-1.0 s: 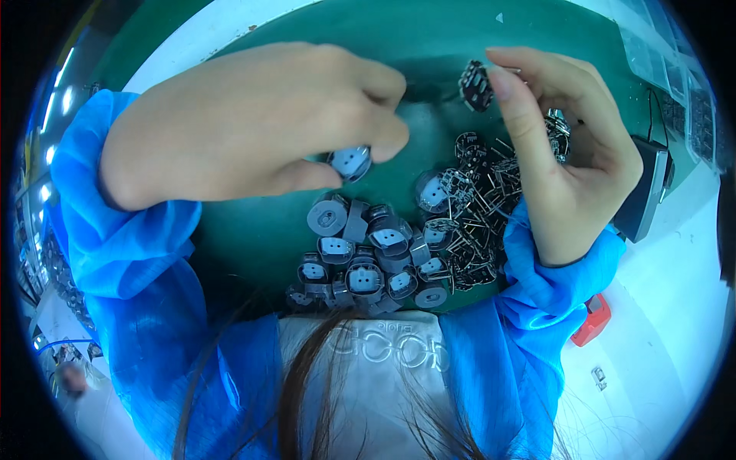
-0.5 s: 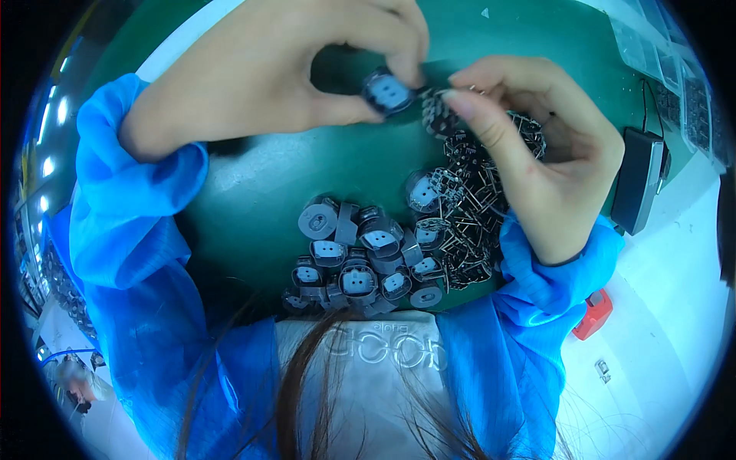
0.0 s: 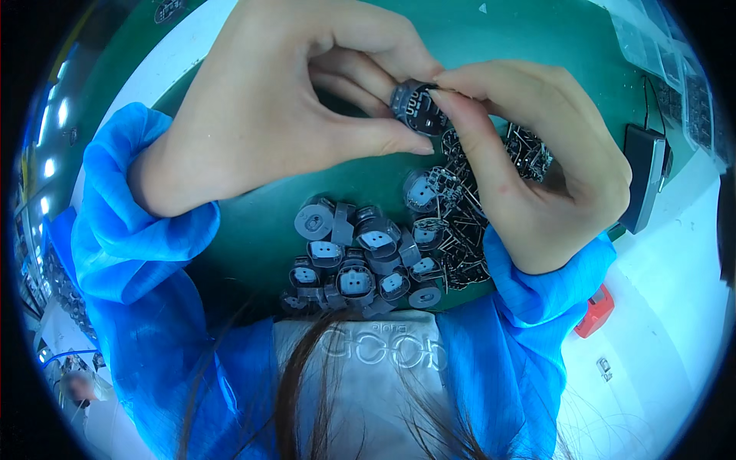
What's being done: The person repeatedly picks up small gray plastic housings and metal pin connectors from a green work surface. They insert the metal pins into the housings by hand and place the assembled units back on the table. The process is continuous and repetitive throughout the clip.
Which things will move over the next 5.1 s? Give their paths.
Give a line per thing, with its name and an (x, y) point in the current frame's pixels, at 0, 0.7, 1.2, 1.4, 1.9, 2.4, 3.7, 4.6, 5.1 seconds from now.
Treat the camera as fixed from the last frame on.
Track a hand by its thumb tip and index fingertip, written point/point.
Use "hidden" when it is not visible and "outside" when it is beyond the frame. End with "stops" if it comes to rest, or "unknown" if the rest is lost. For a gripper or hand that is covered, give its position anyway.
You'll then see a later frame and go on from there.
gray plastic housing: (415, 106) (435, 101) (436, 72) (455, 48) hidden hidden hidden hidden hidden
round circuit board with metal pins: (423, 109) (442, 103) (442, 86) (458, 60) hidden hidden hidden hidden hidden
gray plastic housing: hidden hidden hidden hidden hidden hidden (447, 51) (423, 51) (468, 55)
round circuit board with metal pins: hidden (552, 80) (552, 80) (552, 80) (552, 80) (537, 66) (554, 4) (523, 55) (488, 58)
pile of gray plastic housings: (355, 262) (355, 262) (355, 262) (355, 262) (355, 262) (360, 244) (347, 156) stops
left hand: (383, 142)/(405, 84) (376, 129)/(419, 70) (378, 98)/(428, 33) (424, 103)/(456, 36) outside (361, 322)/(412, 297) (439, 101)/(454, 54) (392, 66)/(446, 41) (423, 76)/(468, 39)
right hand: (461, 98)/(459, 76) (461, 99)/(455, 76) (422, 74)/(429, 20) (447, 68)/(443, 12) (558, 53)/(579, 40) (525, 57)/(543, 48) (544, 12)/outside (517, 45)/(517, 17) (501, 49)/(509, 29)

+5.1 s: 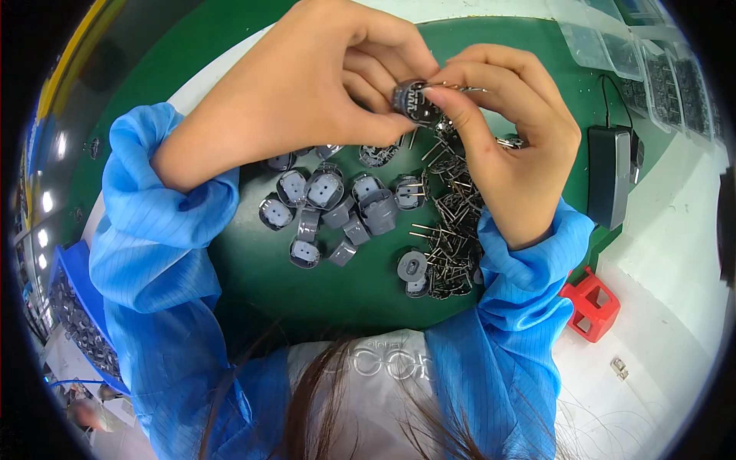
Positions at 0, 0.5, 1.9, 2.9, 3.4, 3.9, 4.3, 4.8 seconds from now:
gray plastic housing: hidden hidden (351, 145) (408, 105) (414, 91) hidden hidden hidden
round circuit board with metal pins: hidden hidden (449, 89) (417, 106) (416, 94) hidden hidden hidden
gray plastic housing: hidden hidden hidden hidden hidden (291, 96) (291, 96) (391, 94)
round circuit board with metal pins: hidden hidden hidden hidden (469, 99) (469, 99) (462, 99) (426, 95)
left hand: (378, 126)/(412, 86) (375, 124)/(403, 93) (336, 171)/(350, 126) (402, 138)/(413, 92) (391, 118)/(416, 91) (333, 22)/(348, 5) (272, 30)/outside (366, 125)/(382, 76)
right hand: (439, 89)/(442, 71) (434, 97)/(436, 85) (447, 91)/(421, 66) (438, 98)/(445, 76) (425, 92)/(428, 52) (463, 64)/(468, 35) (466, 88)/(476, 80) (436, 97)/(430, 62)

